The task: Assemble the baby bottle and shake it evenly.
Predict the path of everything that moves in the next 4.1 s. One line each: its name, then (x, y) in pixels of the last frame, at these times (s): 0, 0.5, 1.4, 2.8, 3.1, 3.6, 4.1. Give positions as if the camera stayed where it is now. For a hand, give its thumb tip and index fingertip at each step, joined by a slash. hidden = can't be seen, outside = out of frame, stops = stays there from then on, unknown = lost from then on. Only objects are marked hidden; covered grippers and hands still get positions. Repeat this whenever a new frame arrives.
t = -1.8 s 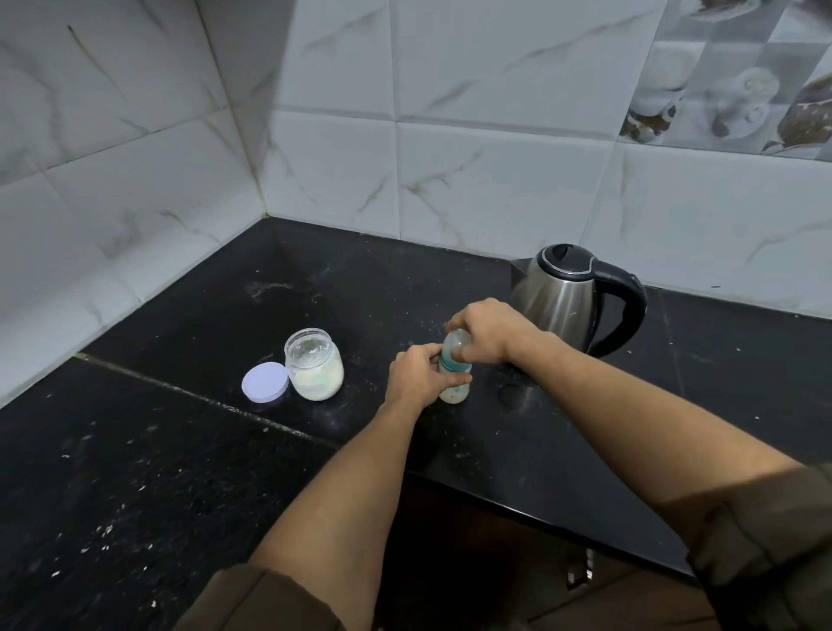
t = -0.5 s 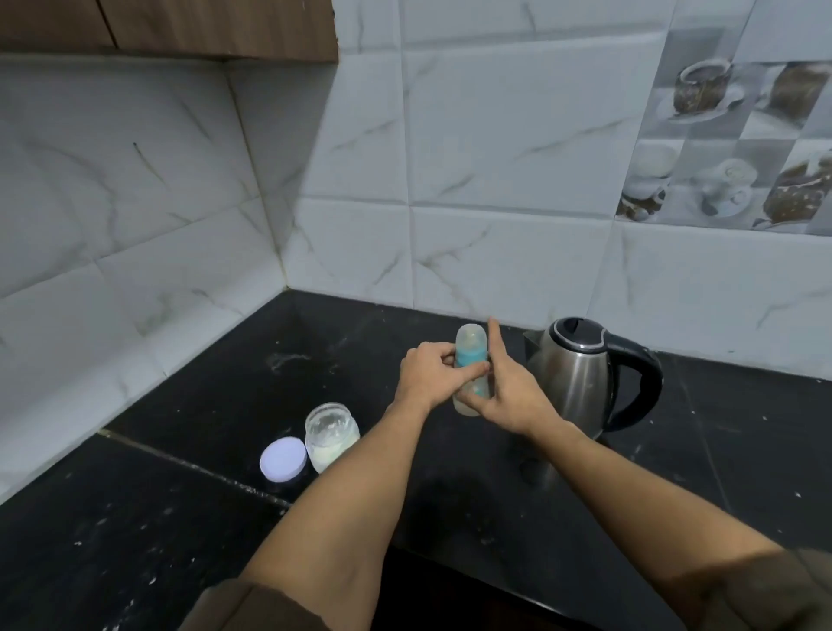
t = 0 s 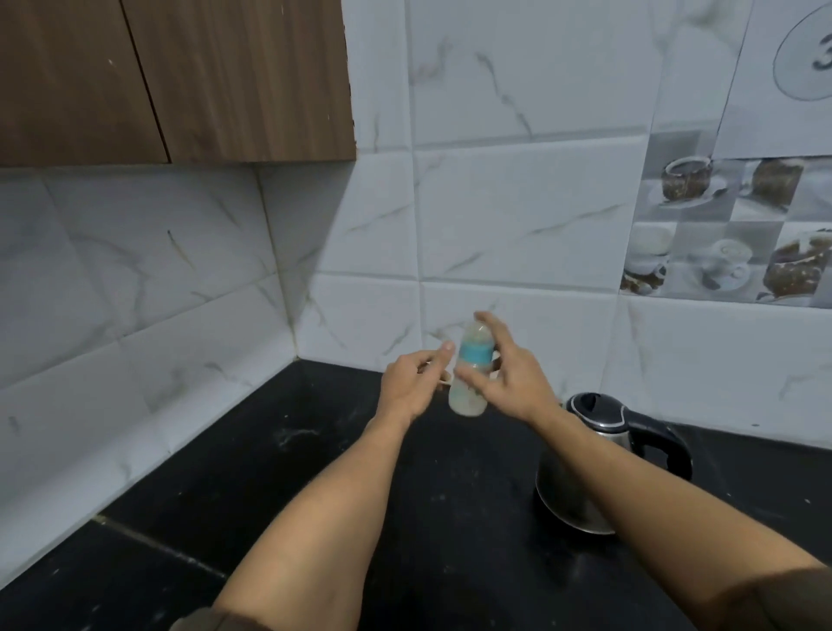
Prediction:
baby bottle with teal collar: (473, 368) (481, 265) (460, 252) (494, 217) (463, 238) (482, 221) (487, 215)
left hand: (450, 344)/(451, 371) (416, 326)/(419, 359) (415, 310)/(412, 339) (409, 290)/(409, 318) (409, 290)/(409, 318) (406, 296)/(406, 325) (405, 296)/(406, 324)
right hand: (456, 367)/(476, 314) (486, 245)/(511, 208) (467, 231)/(476, 203) (506, 194)/(504, 201) (482, 203)/(480, 195) (497, 196)/(490, 203) (506, 192)/(495, 202)

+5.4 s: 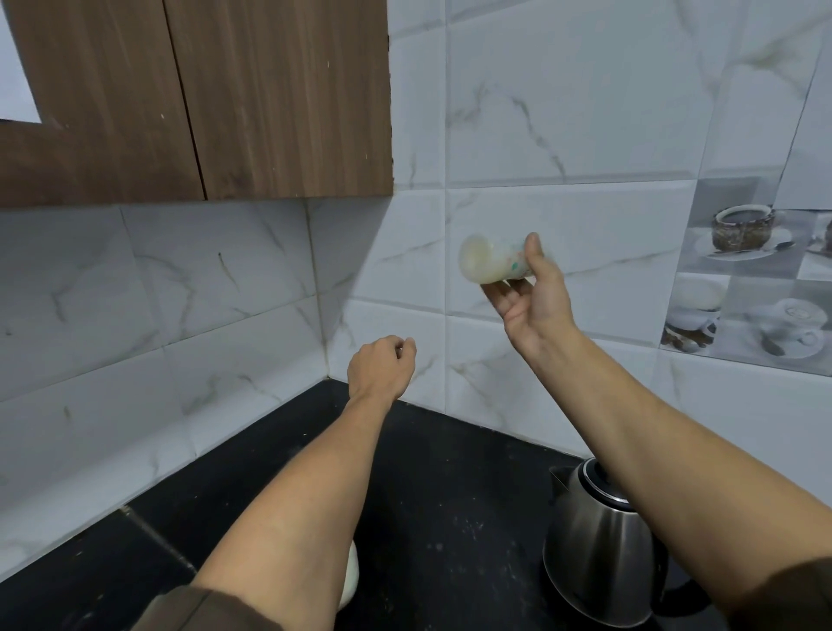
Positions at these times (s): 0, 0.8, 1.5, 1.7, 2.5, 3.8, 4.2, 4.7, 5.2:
baby bottle with teal collar: (499, 260) (494, 264) (435, 313) (492, 258) (460, 285) (464, 289) (471, 284) (484, 259) (465, 275)
left hand: (405, 339)/(403, 368) (407, 340)/(405, 370) (404, 357)/(398, 370) (402, 354)/(399, 370) (409, 350)/(405, 365) stops
right hand: (523, 236)/(510, 247) (509, 238)/(504, 247) (437, 301)/(452, 245) (486, 246)/(519, 221) (471, 261)/(495, 236) (478, 260)/(481, 251) (493, 247)/(482, 253) (502, 240)/(484, 249) (473, 253)/(491, 234)

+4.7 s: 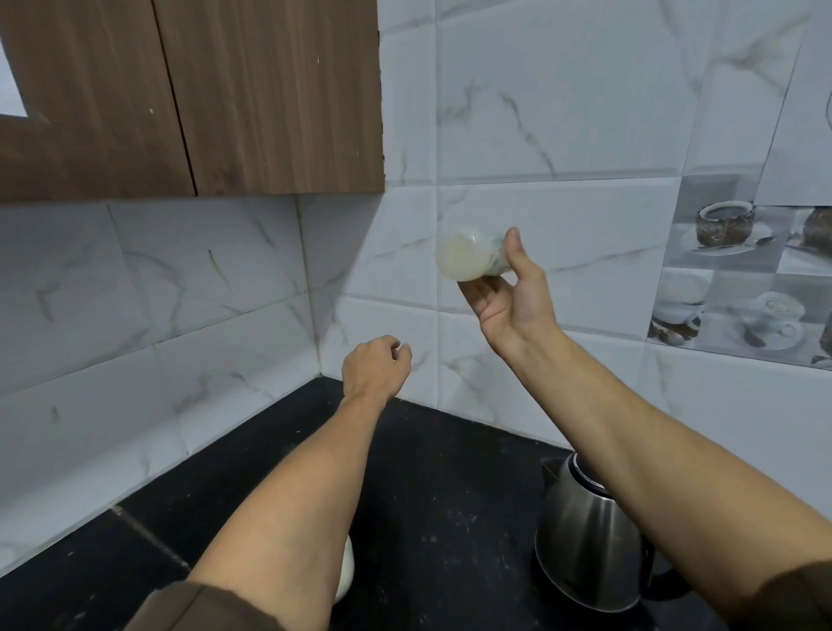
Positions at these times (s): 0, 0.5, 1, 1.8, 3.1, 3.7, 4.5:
baby bottle with teal collar: (474, 254) (456, 270) (445, 293) (440, 281) (444, 289) (477, 247) (470, 252)
left hand: (402, 343)/(402, 357) (402, 345)/(398, 359) (394, 348)/(392, 357) (392, 346)/(387, 348) (391, 345)/(386, 346) (383, 348)/(380, 343) (385, 349)/(381, 347)
right hand: (492, 234)/(475, 244) (463, 248)/(481, 229) (451, 274)/(470, 239) (447, 256)/(459, 235) (451, 262)/(456, 236) (496, 218)/(493, 224) (491, 225)/(486, 229)

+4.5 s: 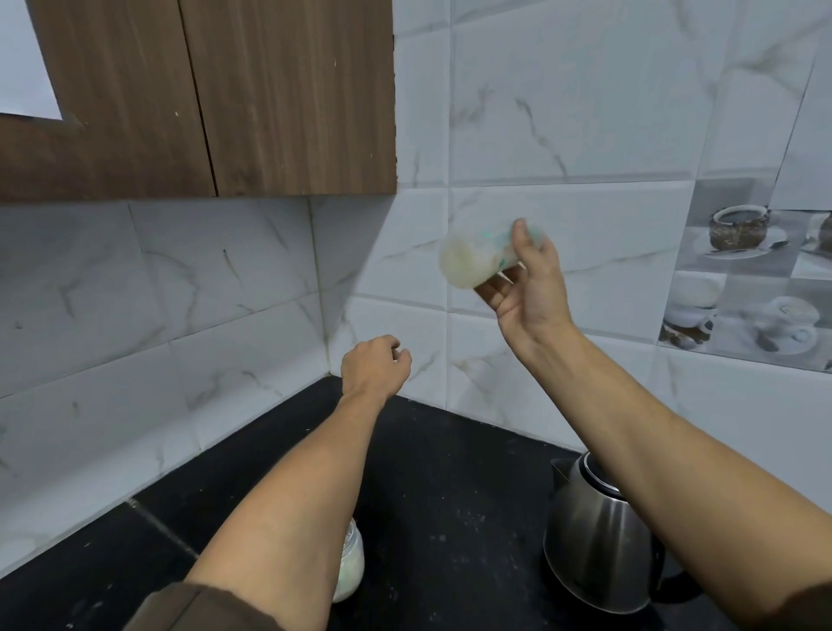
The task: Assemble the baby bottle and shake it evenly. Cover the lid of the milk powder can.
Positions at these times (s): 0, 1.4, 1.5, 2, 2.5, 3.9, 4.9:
baby bottle with teal collar: (486, 254) (466, 480) (465, 493) (484, 574) (491, 606) hidden hidden
round lavender jar lid: hidden hidden (280, 560) (280, 560) (280, 560) (275, 564) (326, 480)
left hand: (398, 348)/(394, 346) (434, 417)/(430, 415) (437, 424)/(434, 420) (435, 465)/(431, 454) (407, 477)/(403, 464) (229, 468)/(234, 458) (273, 488)/(284, 469)
right hand: (508, 227)/(502, 231) (452, 483)/(483, 442) (453, 503)/(484, 459) (477, 583)/(502, 533) (466, 606)/(503, 546) (275, 587)/(273, 540) (315, 504)/(342, 485)

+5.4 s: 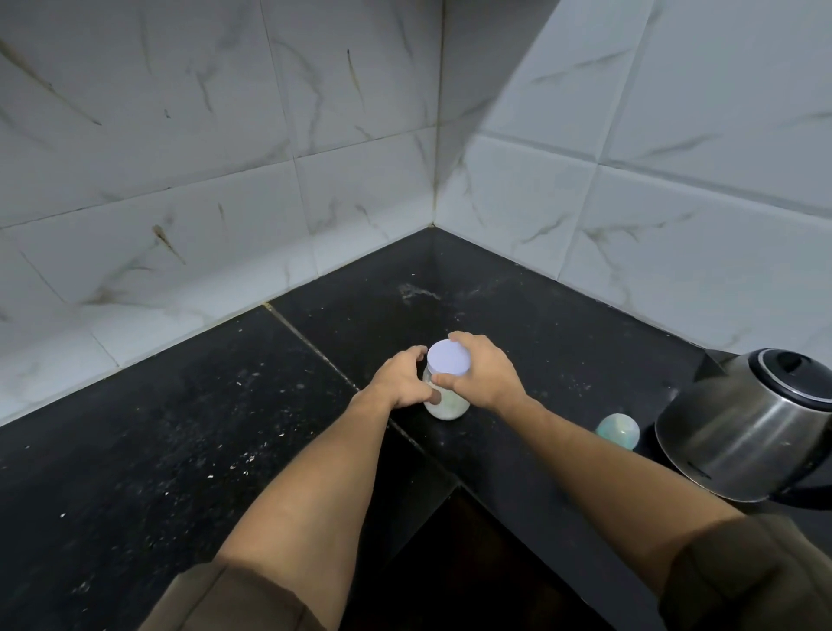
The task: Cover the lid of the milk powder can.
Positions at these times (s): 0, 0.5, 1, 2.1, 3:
glass milk powder jar: (447, 392) (444, 392) (448, 388) (447, 390) (586, 372)
round lavender jar lid: (449, 358) (447, 362) (449, 360) (447, 361) (594, 347)
left hand: (435, 402)/(425, 354) (449, 402)/(439, 361) (462, 401)/(441, 362) (458, 402)/(439, 371) (569, 363)/(551, 300)
right hand: (434, 377)/(453, 336) (431, 380)/(457, 345) (460, 364)/(466, 356) (444, 380)/(448, 330) (575, 360)/(601, 340)

